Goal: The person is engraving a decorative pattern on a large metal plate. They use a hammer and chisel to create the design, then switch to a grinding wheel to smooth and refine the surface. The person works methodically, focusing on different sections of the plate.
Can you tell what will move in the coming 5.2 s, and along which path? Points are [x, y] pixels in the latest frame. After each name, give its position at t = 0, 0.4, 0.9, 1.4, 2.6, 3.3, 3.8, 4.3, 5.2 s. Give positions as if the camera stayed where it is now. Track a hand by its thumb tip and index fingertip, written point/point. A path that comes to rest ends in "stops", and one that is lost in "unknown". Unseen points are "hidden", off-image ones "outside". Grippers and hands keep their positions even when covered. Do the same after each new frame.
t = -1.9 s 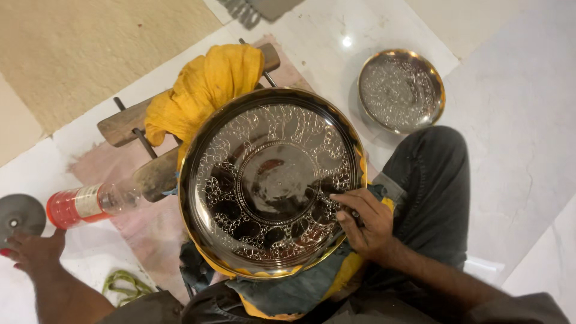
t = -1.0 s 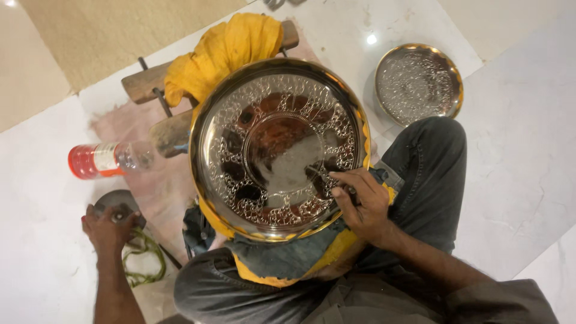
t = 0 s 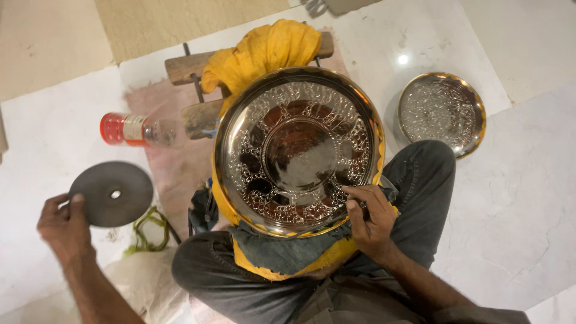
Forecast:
dark grey grinding wheel: [112, 193] [197, 190] stops
clear plastic jar with red lid: [138, 130] [138, 130] [138, 123] [159, 120] [176, 139] stops
small metal chisel: [353, 199] [353, 198] [354, 202] [353, 200] [279, 181] [278, 201] [290, 178] [283, 178] [296, 178]
flat wooden mallet stick: hidden hidden hidden hidden hidden hidden [417, 114] [361, 129] [312, 136]
left hand: [85, 179]/[79, 179] [178, 174]/[177, 174] [132, 97]/[87, 141] [185, 125]/[127, 95] [285, 203]/[278, 188] [279, 199]/[280, 195] [302, 188]/[294, 168] [299, 184]/[284, 167] [301, 192]/[295, 168]
right hand: [350, 198]/[347, 187] [349, 197]/[347, 187] [348, 201]/[346, 192] [349, 198]/[347, 189] [380, 137]/[375, 136] [356, 158]/[351, 153] [445, 134]/[431, 139] [385, 178]/[388, 146] [363, 159]/[351, 120]

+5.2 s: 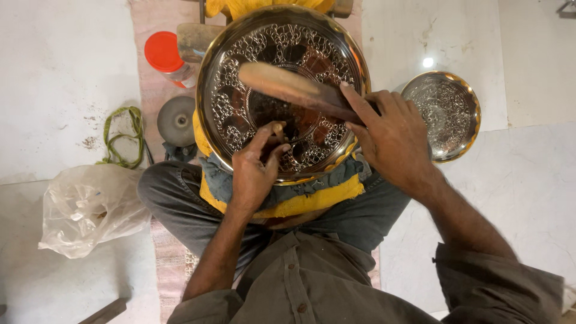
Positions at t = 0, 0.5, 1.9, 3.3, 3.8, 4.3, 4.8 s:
flat wooden mallet stick: [304, 93] [288, 102] [291, 118] [303, 100] [324, 83] [317, 104] [347, 123]
left hand: [281, 148]/[280, 122] [283, 148]/[284, 122] [283, 147]/[285, 122] [280, 150]/[286, 122] [275, 152]/[287, 123] [281, 149]/[285, 120] [284, 159]/[289, 136]
right hand: [347, 130]/[345, 86] [346, 133]/[324, 89] [348, 133]/[324, 92] [348, 138]/[340, 92] [342, 135]/[339, 88] [351, 146]/[347, 101] [353, 171]/[365, 136]

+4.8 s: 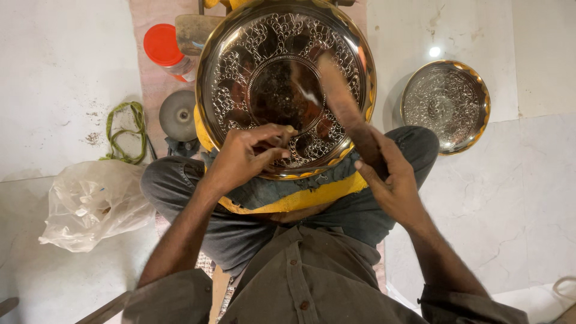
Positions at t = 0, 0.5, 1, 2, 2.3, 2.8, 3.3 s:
small metal chisel: [286, 138] [300, 143] [289, 117] [303, 145] [304, 147] [300, 143] [300, 136]
flat wooden mallet stick: [352, 115] [360, 132] [376, 128] [367, 145] [370, 144] [362, 146] [361, 132]
left hand: [287, 153]/[292, 129] [293, 159]/[305, 134] [291, 134]/[300, 116] [298, 161]/[308, 138] [297, 163]/[310, 140] [298, 161]/[306, 134] [298, 156]/[302, 128]
right hand: [357, 165]/[369, 129] [362, 177]/[372, 138] [370, 181]/[382, 142] [370, 180]/[379, 143] [368, 181]/[377, 146] [372, 180]/[379, 144] [380, 169]/[380, 129]

